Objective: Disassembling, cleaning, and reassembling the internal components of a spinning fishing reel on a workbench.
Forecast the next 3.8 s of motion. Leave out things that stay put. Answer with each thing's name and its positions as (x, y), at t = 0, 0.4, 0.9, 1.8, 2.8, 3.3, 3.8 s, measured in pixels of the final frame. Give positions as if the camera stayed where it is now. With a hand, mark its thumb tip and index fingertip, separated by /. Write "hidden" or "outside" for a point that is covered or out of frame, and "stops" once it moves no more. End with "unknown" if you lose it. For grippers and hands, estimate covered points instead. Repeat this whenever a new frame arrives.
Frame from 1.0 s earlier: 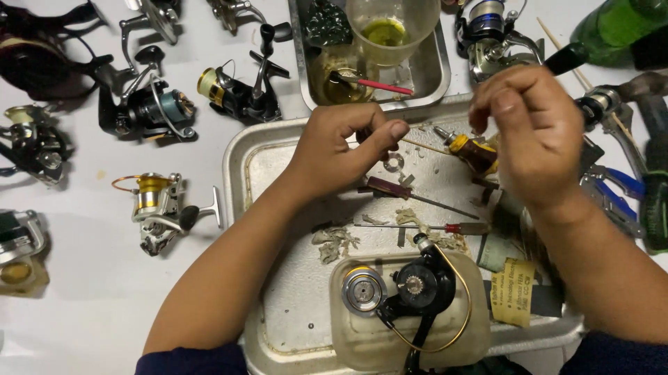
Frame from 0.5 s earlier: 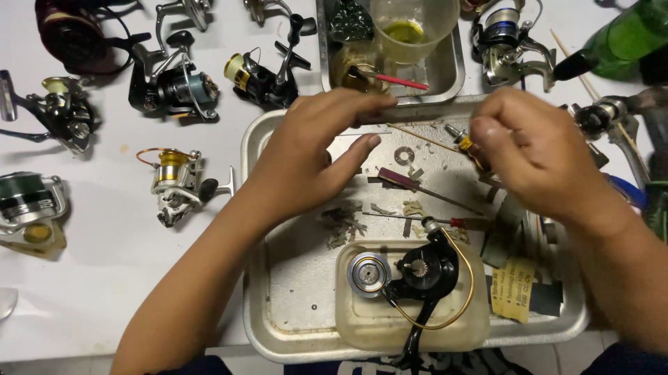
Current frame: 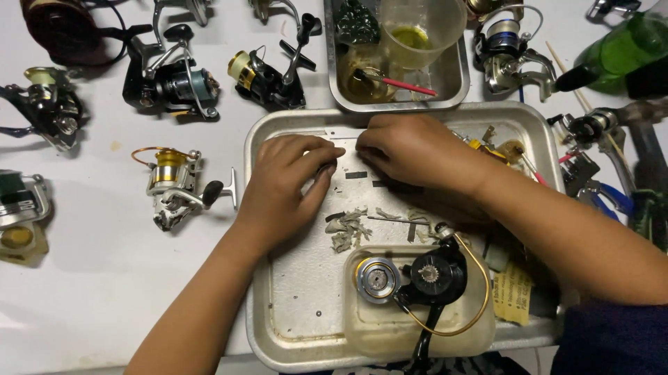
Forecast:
flat metal washer: (412, 158) (407, 159) (409, 161) (421, 134) (419, 139) stops
maroon-handled screwdriver: (420, 190) (420, 190) (420, 190) (420, 190) (420, 190) (420, 190) (436, 192)
left hand: (331, 171)/(339, 156) (327, 164)/(335, 149) (366, 132)/(375, 114) (415, 129)/(424, 116) (408, 142)/(415, 119) (414, 134)/(422, 129) (412, 140)/(421, 128)
right hand: (366, 158)/(365, 149) (413, 158)/(411, 147) (414, 169)/(411, 144) (436, 137)/(424, 102) (435, 136)/(424, 109) (499, 118)/(491, 113) (463, 205)/(469, 206)

